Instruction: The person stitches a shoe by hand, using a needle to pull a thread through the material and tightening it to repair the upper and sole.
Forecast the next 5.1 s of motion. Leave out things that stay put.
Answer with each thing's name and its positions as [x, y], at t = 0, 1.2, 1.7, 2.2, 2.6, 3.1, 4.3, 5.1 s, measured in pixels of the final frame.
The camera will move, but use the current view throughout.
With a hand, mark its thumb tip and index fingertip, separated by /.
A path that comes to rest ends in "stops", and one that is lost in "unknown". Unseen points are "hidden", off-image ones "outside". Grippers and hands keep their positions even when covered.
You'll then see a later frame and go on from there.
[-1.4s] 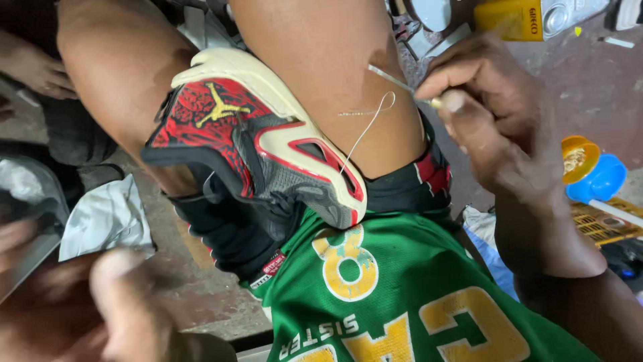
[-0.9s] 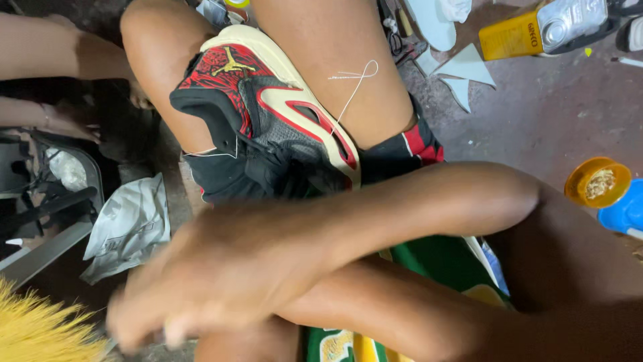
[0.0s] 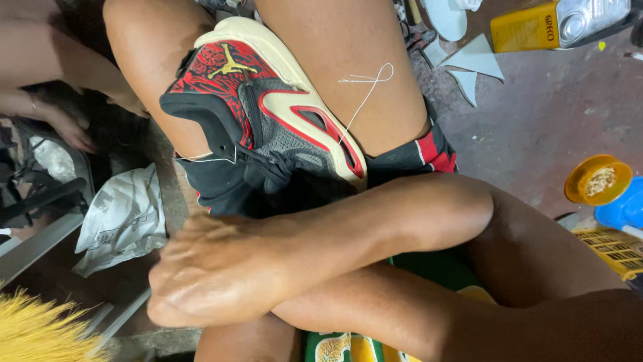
red, black and cream sneaker: [257, 111] [252, 106] [252, 116] [251, 109] [253, 106] [253, 103] [245, 101] [251, 103]
stitching awl with brass handle: hidden [352, 154] [338, 155] [332, 154] [332, 150] [328, 145] [321, 137] [319, 138]
left hand: [220, 220]/[209, 210] [296, 142]/[295, 124] [302, 155]/[297, 131] [301, 143]/[294, 120] [301, 140]/[298, 135] [299, 138]/[297, 135] [294, 131]/[292, 131] [299, 153]/[293, 139]
right hand: [173, 330]/[164, 321] [380, 162]/[359, 139] [368, 168]/[340, 141] [366, 170]/[332, 138] [368, 167]/[333, 137] [362, 172]/[332, 137] [359, 174]/[329, 129] [364, 154]/[322, 134]

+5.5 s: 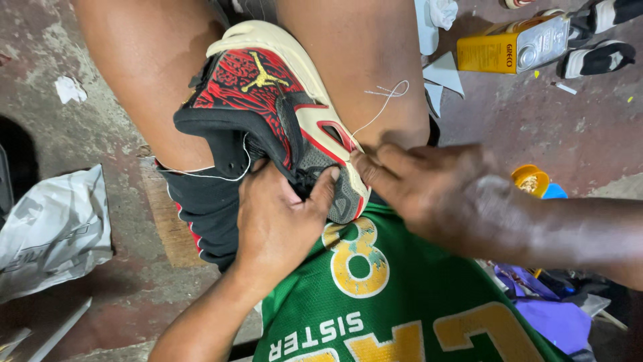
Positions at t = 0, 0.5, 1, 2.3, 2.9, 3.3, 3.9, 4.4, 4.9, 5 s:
red, black and cream sneaker: [275, 119] [275, 119] [277, 115] [301, 139] [369, 143] [316, 138] [302, 127] [294, 124] [287, 126] [287, 127]
stitching awl with brass handle: [354, 158] [347, 156] hidden [395, 158] [465, 147] [395, 163] [389, 160] [395, 148] hidden hidden
white thread: [381, 110] [381, 110] [381, 110] hidden [301, 224] [204, 159] [304, 195] [407, 117] [402, 117] [401, 118]
left hand: [333, 172]/[325, 153] [334, 168]/[320, 155] [335, 166]/[320, 159] [277, 206]/[266, 184] [253, 238]/[244, 229] [294, 230]/[303, 196] [247, 197]/[265, 198] [301, 182]/[317, 169] [292, 185]/[314, 149] [295, 183]/[315, 146]
right hand: [398, 187]/[365, 152] [381, 182]/[358, 154] [371, 180]/[362, 165] [395, 161]/[388, 154] [439, 164]/[430, 158] [413, 165]/[398, 160] [413, 164]/[390, 155] [424, 186]/[397, 154] [419, 176]/[395, 158] [418, 176]/[395, 160]

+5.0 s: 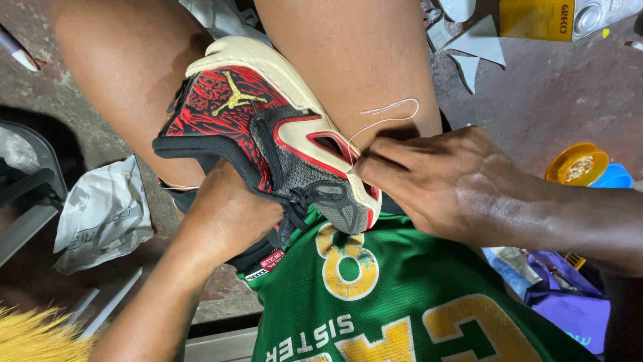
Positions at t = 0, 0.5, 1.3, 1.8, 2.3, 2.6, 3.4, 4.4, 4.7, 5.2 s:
red, black and cream sneaker: [265, 136] [260, 132] [262, 130] [259, 134] [263, 132] [260, 131] [256, 130] [252, 135] [263, 124] [265, 129]
stitching awl with brass handle: hidden hidden [372, 161] [376, 169] [379, 175] [368, 172] [388, 171] [424, 175] [423, 171] [420, 171]
white thread: [386, 121] [381, 119] [374, 120] [384, 123] [383, 121] [383, 120] [381, 121] [374, 174] [373, 168] [380, 171]
left hand: [276, 191]/[296, 153] [290, 186]/[306, 160] [282, 189]/[289, 161] [345, 207]/[348, 169] [360, 180]/[339, 129] [357, 180]/[339, 129] [356, 179]/[336, 133] [355, 181]/[338, 127] [343, 192]/[348, 151] [366, 181]/[359, 161]
right hand: [398, 186]/[370, 171] [371, 181]/[370, 163] [408, 163]/[395, 143] [412, 188]/[379, 161] [396, 180]/[399, 194] [423, 187]/[415, 164] [436, 198]/[402, 168] [456, 182]/[443, 187] [441, 189]/[430, 175] [442, 191]/[427, 168]

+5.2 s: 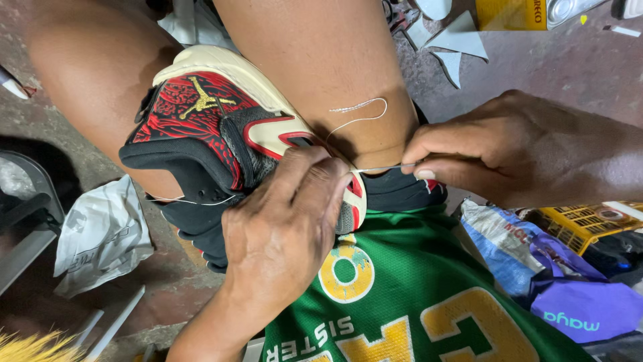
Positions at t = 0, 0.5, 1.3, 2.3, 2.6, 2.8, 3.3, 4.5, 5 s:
red, black and cream sneaker: [239, 136] [240, 130] [241, 132] [242, 140] [237, 142] [240, 145] [243, 141] stops
stitching awl with brass handle: [402, 166] [396, 165] [351, 170] [361, 183] [364, 187] [366, 190] [364, 184] [350, 149] [338, 167]
white thread: [357, 169] [337, 152] [304, 181] [369, 110] [369, 114] [369, 114] [348, 173] [378, 118] [383, 94]
left hand: [344, 179]/[335, 160] [308, 182]/[306, 174] [271, 191]/[263, 155] [356, 215]/[317, 117] [355, 204]/[302, 106] [353, 210]/[304, 115] [256, 202]/[240, 202] [260, 212]/[254, 192] [247, 199]/[234, 217]
right hand: [424, 184]/[410, 162] [391, 180]/[361, 162] [348, 178]/[347, 163] [424, 42]/[435, 24] [418, 156]/[398, 138] [381, 198]/[360, 157] [339, 222]/[328, 157] [379, 209]/[350, 143] [347, 168]/[329, 154]

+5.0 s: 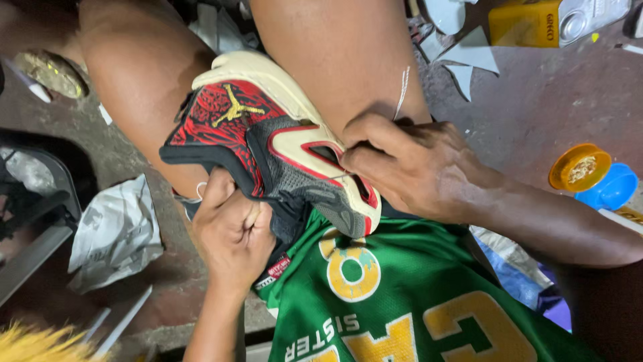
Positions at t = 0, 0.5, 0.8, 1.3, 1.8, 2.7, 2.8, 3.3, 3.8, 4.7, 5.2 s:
stitching awl with brass handle: [354, 173] [387, 175] [387, 172] [348, 182] [363, 169] [360, 180] [345, 181] [389, 115] [369, 189] [354, 177] [350, 175]
white thread: [400, 106] [406, 122] [190, 201] [189, 207] [265, 210] [201, 204] [201, 203] [290, 174] [372, 147] stops
left hand: [262, 201]/[249, 218] [275, 203]/[276, 168] [278, 206]/[281, 189] [274, 215]/[241, 235] [259, 206]/[226, 240] [288, 212]/[288, 199] [287, 212]/[285, 209] [276, 236]/[283, 187] [313, 194]/[312, 178] [312, 186]/[309, 174] [310, 191]/[311, 178]
right hand: [362, 174]/[345, 161] [381, 185]/[384, 172] [354, 192]/[371, 197] [320, 187]/[345, 189] [336, 179]/[353, 185] [327, 196]/[346, 195] [310, 186]/[334, 187] [373, 114]/[366, 135] [400, 199]/[377, 180] [406, 204]/[363, 168] [381, 211]/[349, 175]

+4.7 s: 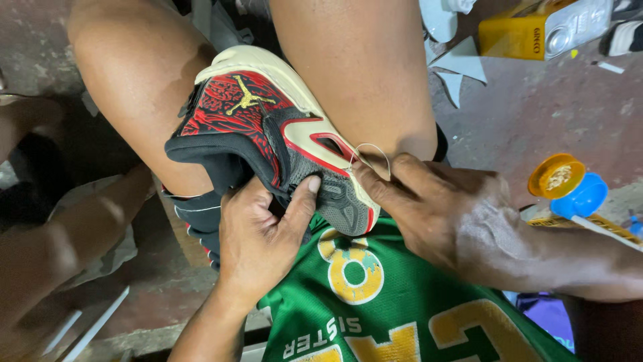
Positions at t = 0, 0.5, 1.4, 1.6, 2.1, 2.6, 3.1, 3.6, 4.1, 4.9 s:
red, black and cream sneaker: [271, 141] [265, 141] [261, 135] [256, 133] [255, 136] [262, 134] [271, 144] [273, 147] [288, 161] [282, 146]
stitching awl with brass handle: [354, 173] [349, 172] [340, 169] [333, 171] hidden hidden hidden [378, 166] [402, 162] [396, 171]
white thread: [375, 148] [375, 148] [375, 148] [375, 148] [375, 148] [371, 148] [367, 148] [364, 148] [274, 203] [184, 173]
left hand: [313, 181]/[309, 170] [311, 186]/[311, 173] [314, 178]/[309, 164] [312, 173]/[305, 162] [310, 170]/[308, 155] [313, 168]/[307, 153] [273, 209]/[268, 192] [285, 208]/[270, 208] [138, 234]/[178, 239] [243, 231]/[250, 234]
right hand: [405, 201]/[363, 164] [381, 207]/[350, 170] [393, 192]/[363, 165] [379, 193]/[354, 174] [356, 187]/[335, 173] [353, 177]/[344, 165] [350, 178]/[353, 167] [362, 178]/[365, 169] [396, 174]/[388, 168] [371, 180]/[366, 171]

